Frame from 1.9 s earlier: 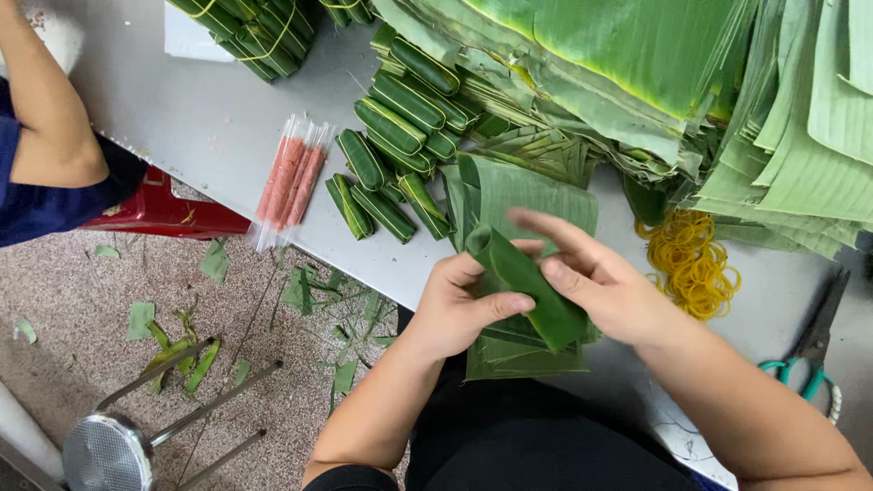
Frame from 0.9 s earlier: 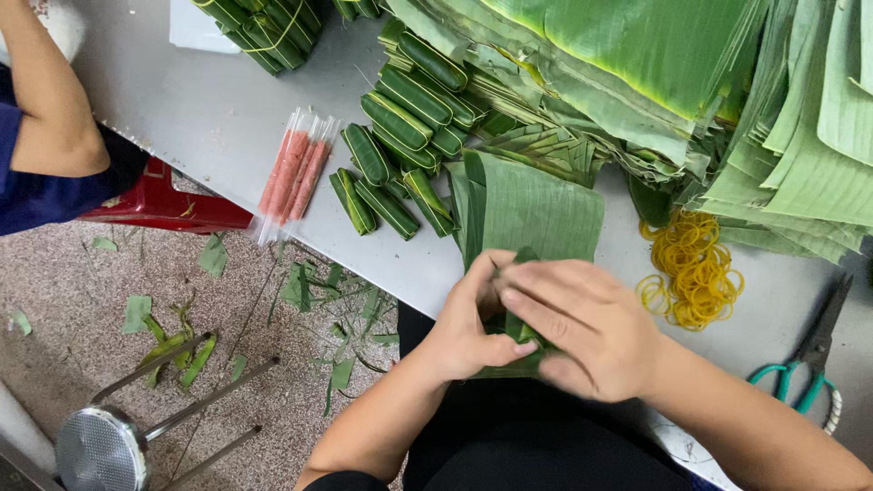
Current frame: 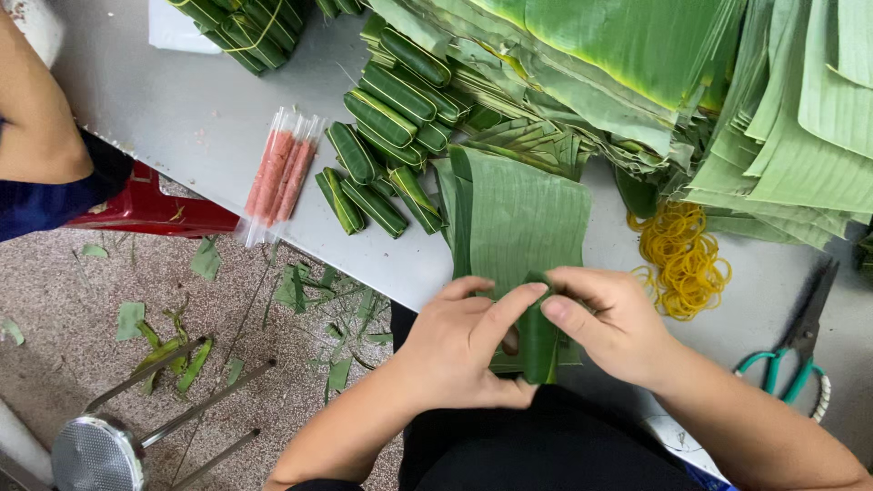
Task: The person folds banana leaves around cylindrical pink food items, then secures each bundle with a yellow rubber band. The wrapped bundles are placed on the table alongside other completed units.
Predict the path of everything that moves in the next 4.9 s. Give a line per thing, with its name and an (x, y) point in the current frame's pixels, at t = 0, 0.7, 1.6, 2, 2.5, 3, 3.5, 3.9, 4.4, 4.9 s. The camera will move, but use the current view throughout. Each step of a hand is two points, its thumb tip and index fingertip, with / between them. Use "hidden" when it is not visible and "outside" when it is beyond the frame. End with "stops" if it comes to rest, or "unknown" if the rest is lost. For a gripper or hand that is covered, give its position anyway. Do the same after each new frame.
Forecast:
banana leaf bundle: (537, 331) (552, 328) (515, 320) (485, 300) (480, 274) (456, 287) (496, 278) (498, 343) (365, 157) (359, 146)
yellow rubber band: hidden hidden (551, 283) (499, 280) (473, 278) (449, 290) (524, 296) (527, 340) (366, 157) (363, 147)
glossy green banana leaf: (628, 38) (628, 38) (628, 38) (628, 38) (628, 38) (628, 38) (628, 38) (628, 38) (628, 38) (602, 23)
left hand: (528, 372)/(538, 283) (551, 376)/(539, 297) (496, 382)/(534, 260) (478, 361)/(503, 237) (490, 336)/(470, 225) (505, 319)/(425, 242) (526, 315)/(470, 225) (496, 402)/(526, 280) (402, 205)/(353, 146) (455, 232)/(442, 183)
right hand: (550, 307)/(538, 304) (600, 273)/(595, 249) (577, 286)/(573, 281) (542, 290)/(539, 281) (528, 348)/(528, 341) (619, 292)/(534, 279) (537, 329)/(512, 277) (559, 288)/(535, 302) (614, 141)/(635, 105) (603, 157)/(616, 123)

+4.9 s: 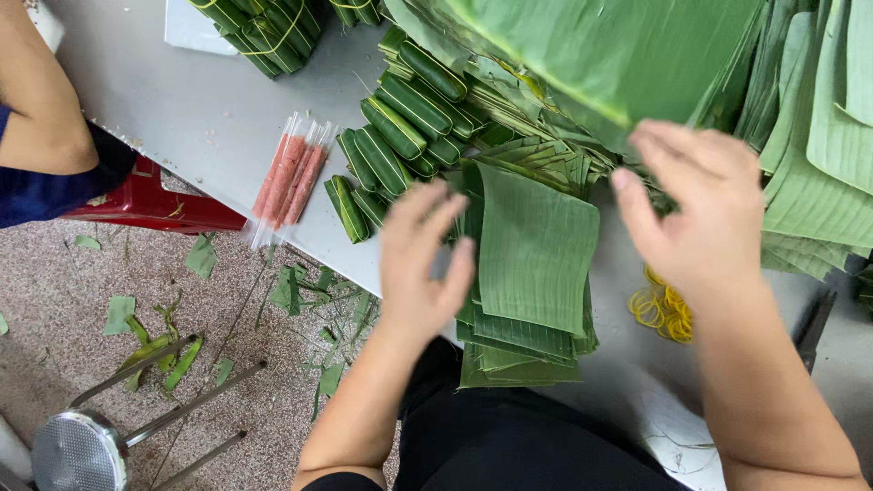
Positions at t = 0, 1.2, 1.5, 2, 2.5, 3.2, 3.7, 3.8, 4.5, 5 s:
glossy green banana leaf: (628, 48) (510, 169) (362, 215) (464, 204) (493, 188) (447, 219) (505, 245) (551, 251) (522, 252) (521, 269)
left hand: (470, 243)/(461, 195) (372, 218)/(378, 194) (316, 211)/(325, 203) (411, 230)/(408, 203) (374, 244)/(409, 218) (393, 222)/(402, 200) (516, 290)/(455, 200) (549, 286)/(490, 193) (506, 325)/(463, 256) (457, 289)/(468, 285)
right hand: (620, 177)/(634, 145) (537, 262)/(527, 265) (642, 270)/(622, 260) (565, 245)/(546, 244) (517, 297)/(498, 298) (601, 249)/(586, 288) (672, 231)/(632, 232) (651, 231)/(617, 228) (558, 301)/(550, 281) (545, 282)/(568, 231)

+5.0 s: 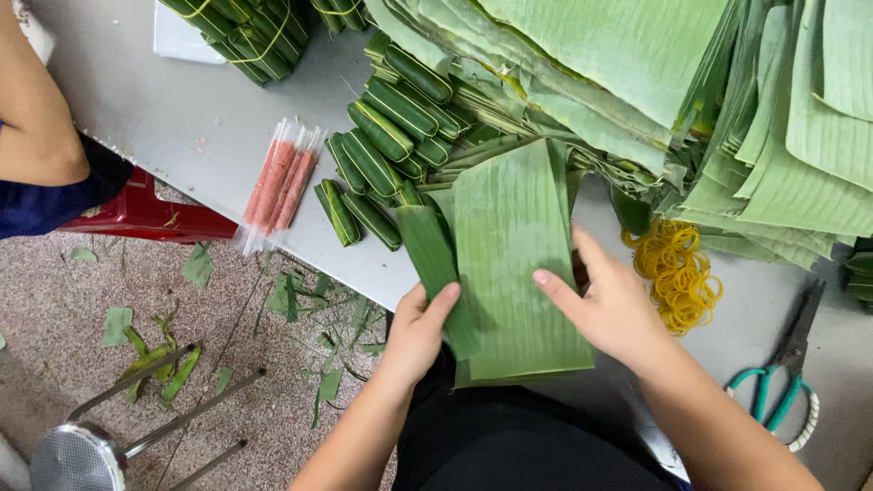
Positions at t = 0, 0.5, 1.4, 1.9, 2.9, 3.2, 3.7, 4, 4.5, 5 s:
glossy green banana leaf: (516, 266) (498, 262) hidden hidden hidden hidden hidden hidden hidden hidden
pale green banana leaf: hidden hidden (619, 38) (628, 33) (396, 171) (433, 221) (352, 202) (470, 229) (279, 196) (450, 203)
left hand: (452, 288)/(464, 283) (453, 287)/(463, 275) (486, 295)/(470, 237) (433, 262)/(444, 241) (399, 244)/(391, 216) (415, 266)/(415, 229) (334, 211)/(351, 196) (448, 270)/(461, 237) (278, 218)/(296, 195) (472, 223)/(470, 209)
right hand: (540, 279)/(562, 227) (509, 321)/(523, 275) (852, 126)/(855, 109) (669, 115)/(675, 115) (498, 330)/(487, 344) (547, 249)/(516, 238) (760, 352)/(755, 358) (500, 339)/(491, 306) (778, 284)/(742, 308) (626, 292)/(581, 274)

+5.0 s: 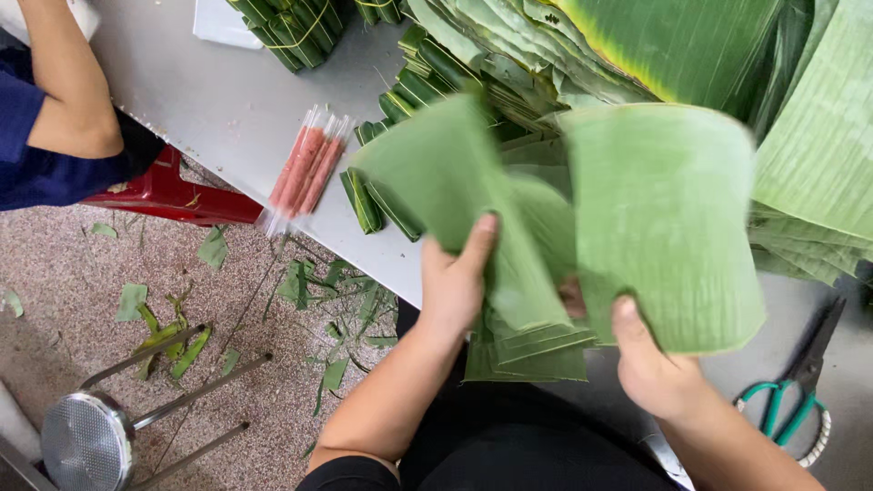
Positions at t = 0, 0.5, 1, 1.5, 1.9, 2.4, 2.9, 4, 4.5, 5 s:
pale green banana leaf: (464, 205) (563, 228) (572, 233) (568, 245) (581, 251) (540, 257) (536, 223) (673, 191) (768, 288) (557, 221)
left hand: (487, 225)/(485, 211) (516, 245)/(506, 220) (511, 249)/(500, 250) (505, 260)/(500, 236) (529, 281)/(531, 252) (519, 260)/(531, 243) (517, 274)/(538, 256) (423, 303)/(410, 255) (474, 283)/(446, 221) (558, 356)/(563, 335)
right hand: (640, 300)/(594, 281) (567, 278)/(546, 284) (596, 265)/(557, 266) (578, 319)/(581, 293) (530, 332)/(535, 294) (579, 308)/(556, 280) (562, 280)/(597, 222) (659, 214)/(653, 182) (784, 251)/(753, 254) (562, 193)/(525, 196)

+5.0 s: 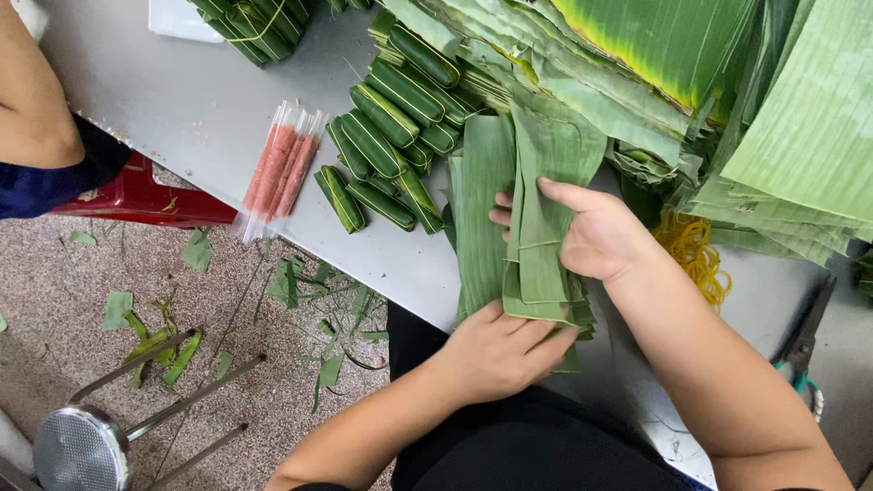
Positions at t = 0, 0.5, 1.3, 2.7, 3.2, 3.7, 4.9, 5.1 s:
pale green banana leaf: (546, 211) (543, 212) (537, 220) (528, 329) (498, 290) (512, 256) (516, 251) (515, 247)
pink meat stick in plastic: hidden hidden hidden hidden hidden (286, 152) (515, 273) (513, 268)
left hand: (549, 350)/(553, 328) (562, 391)/(562, 382) (421, 378)/(427, 371) (533, 333)/(525, 236) (497, 302)/(458, 213) (292, 167)/(273, 155) (488, 278)/(479, 276) (503, 309)/(498, 271)
right hand: (548, 184)/(510, 189) (543, 186)/(505, 191) (538, 194)/(504, 199) (524, 318)/(542, 290) (522, 293)/(507, 267) (503, 311)/(493, 280) (540, 278)/(548, 275) (531, 309)/(523, 276)

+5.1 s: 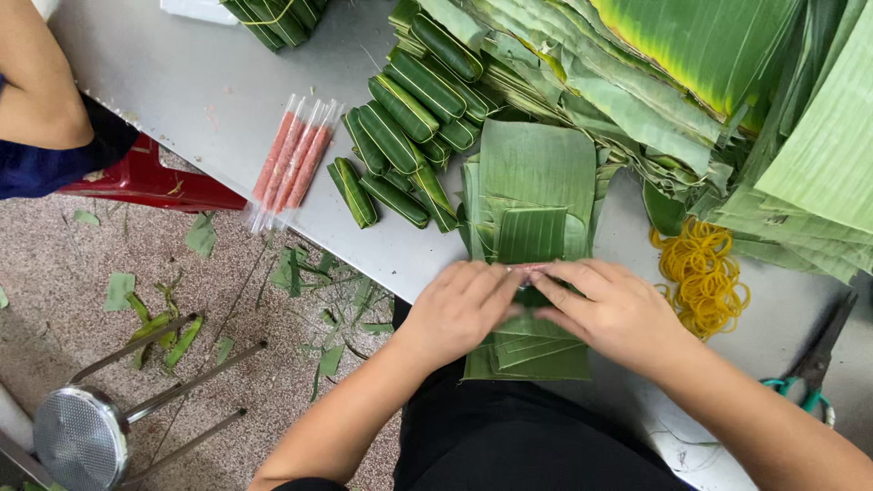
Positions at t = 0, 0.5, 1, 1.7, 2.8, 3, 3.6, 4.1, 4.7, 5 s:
pale green banana leaf: (532, 248) (537, 252) (536, 224) (544, 259) (534, 236) (536, 215) (528, 221) (516, 277) (537, 293) (562, 300)
left hand: (516, 311)/(514, 272) (520, 251)/(528, 234) (524, 239)/(524, 216) (527, 275)/(525, 260) (519, 266)/(519, 234) (525, 236)/(519, 206) (520, 241)/(507, 193) (545, 305)/(545, 262) (559, 306)/(557, 246) (546, 377)/(550, 257)
right hand: (545, 312)/(539, 279) (549, 279)/(546, 249) (541, 252)/(536, 224) (551, 282)/(546, 249) (540, 255)/(537, 220) (543, 235)/(545, 205) (545, 243)/(546, 188) (548, 291)/(544, 239) (533, 343)/(555, 250) (562, 366)/(560, 272)

